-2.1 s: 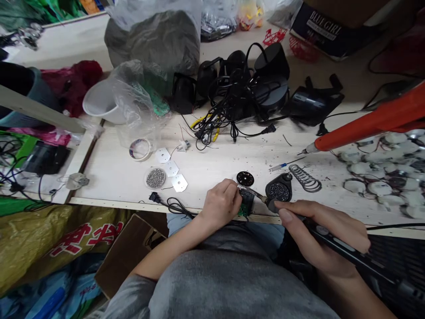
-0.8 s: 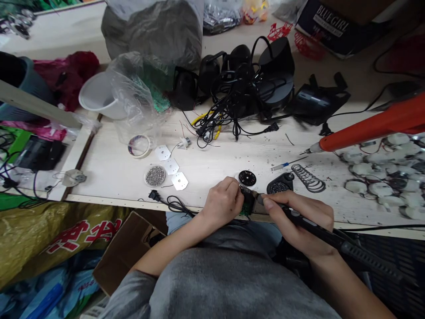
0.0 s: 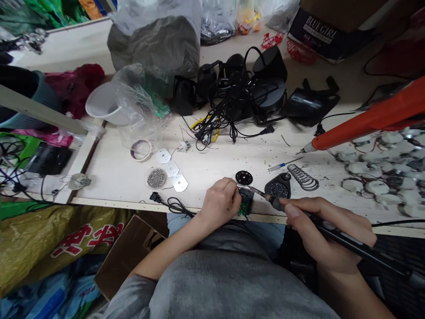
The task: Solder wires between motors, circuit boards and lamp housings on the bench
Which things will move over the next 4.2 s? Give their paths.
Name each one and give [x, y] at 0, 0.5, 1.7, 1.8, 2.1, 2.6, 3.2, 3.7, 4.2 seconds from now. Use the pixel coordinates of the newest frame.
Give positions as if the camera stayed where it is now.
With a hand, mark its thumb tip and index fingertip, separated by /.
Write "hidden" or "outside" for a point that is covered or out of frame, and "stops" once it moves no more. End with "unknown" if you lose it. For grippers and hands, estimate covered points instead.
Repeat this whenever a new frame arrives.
black soldering iron: [329, 230] [333, 234] [261, 205] [260, 205] [259, 206] [260, 208] [281, 218] [308, 227] [304, 220]
right hand: [288, 203]/[282, 203] [289, 205]/[285, 207] [249, 197]/[248, 194] [249, 197]/[248, 194] [247, 200]/[247, 195] [248, 201]/[248, 194] [263, 207]/[261, 199] [273, 204]/[269, 204] [271, 199]/[267, 201]

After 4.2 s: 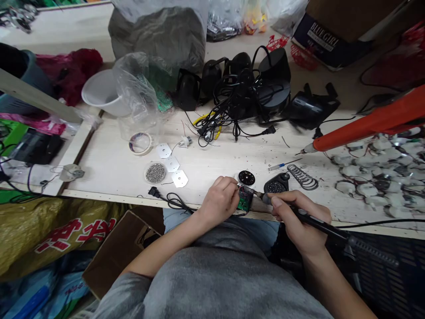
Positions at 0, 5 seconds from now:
black power cord with plug: [175, 200] [187, 213]
left hand: [237, 190]/[240, 194] [182, 222]/[187, 214]
right hand: [273, 196]/[269, 199] [236, 190]/[241, 169]

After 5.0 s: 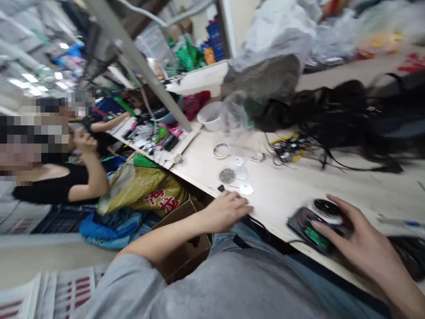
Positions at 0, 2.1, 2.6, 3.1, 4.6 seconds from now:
motor with black perforated disc: [327, 209] [185, 148] [171, 153] hidden hidden
white LED plate with wired motor and driver board: hidden [135, 155] [131, 165] [160, 168] [269, 176]
left hand: [240, 221]/[246, 216] [170, 142]/[167, 136] [106, 161]/[111, 167] [142, 141]/[149, 156] [271, 157]/[263, 169]

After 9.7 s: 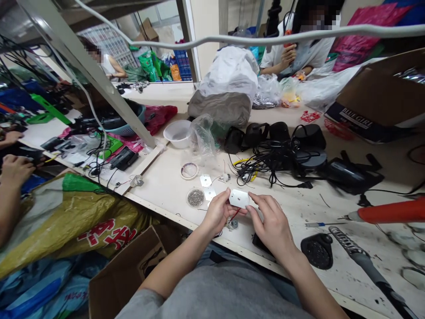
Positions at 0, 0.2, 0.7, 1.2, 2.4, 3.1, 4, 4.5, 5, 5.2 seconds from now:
black power cord with plug: hidden hidden hidden hidden hidden hidden [199, 242] [185, 228] [193, 198] [191, 189]
white LED plate with wired motor and driver board: [239, 198] [239, 199] [242, 202] [245, 205] [256, 213] [275, 238] [275, 241] [275, 242] [269, 238] [265, 237]
dark grey rectangular block: [259, 242] [259, 242] [259, 242] [259, 242] [259, 242] [259, 242] [259, 242] [259, 242] [259, 242] [258, 232]
left hand: [231, 186]/[239, 194] [233, 186]/[239, 195] [237, 187]/[241, 199] [242, 195]/[238, 202] [253, 200]/[245, 207] [249, 251]/[255, 227] [197, 242]/[200, 241] [195, 243]/[194, 225] [203, 209]/[205, 192] [231, 229]/[232, 211]
right hand: [250, 205]/[246, 193] [251, 206]/[246, 193] [251, 208]/[247, 196] [255, 209]/[250, 199] [258, 221]/[259, 206] [277, 247]/[280, 231] [277, 248]/[278, 236] [277, 250]/[276, 235] [268, 242]/[266, 227] [264, 238]/[259, 226]

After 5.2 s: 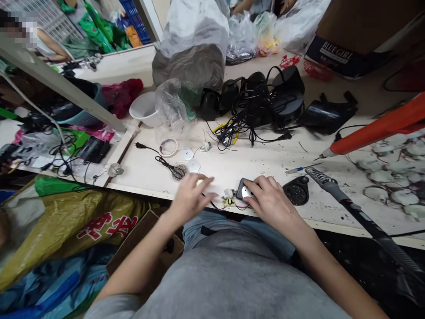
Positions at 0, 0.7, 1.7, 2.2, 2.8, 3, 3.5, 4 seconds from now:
black soldering iron stand with coil: [297, 190] [297, 190] [297, 190] [297, 190] [297, 190] [298, 188] [311, 192] [344, 189]
white LED plate with wired motor and driver board: [247, 191] [247, 195] [258, 188] [255, 189] [255, 186] [257, 187] [259, 187] [255, 184]
dark grey rectangular block: [242, 190] [247, 189] [250, 190] [257, 186] stops
left hand: [214, 192]/[213, 175] [246, 206]/[242, 187] [250, 199]/[246, 195] [244, 200]/[248, 196] [243, 196]/[251, 193] [246, 195]/[252, 192] [258, 196]/[260, 179] [257, 192]/[256, 176]
right hand: [246, 193]/[241, 183] [253, 196]/[245, 199] [262, 190]/[258, 180] [261, 187]/[252, 180] [263, 191]/[258, 178] [283, 190]/[298, 181] [295, 193]/[323, 183] [329, 191]/[345, 188]

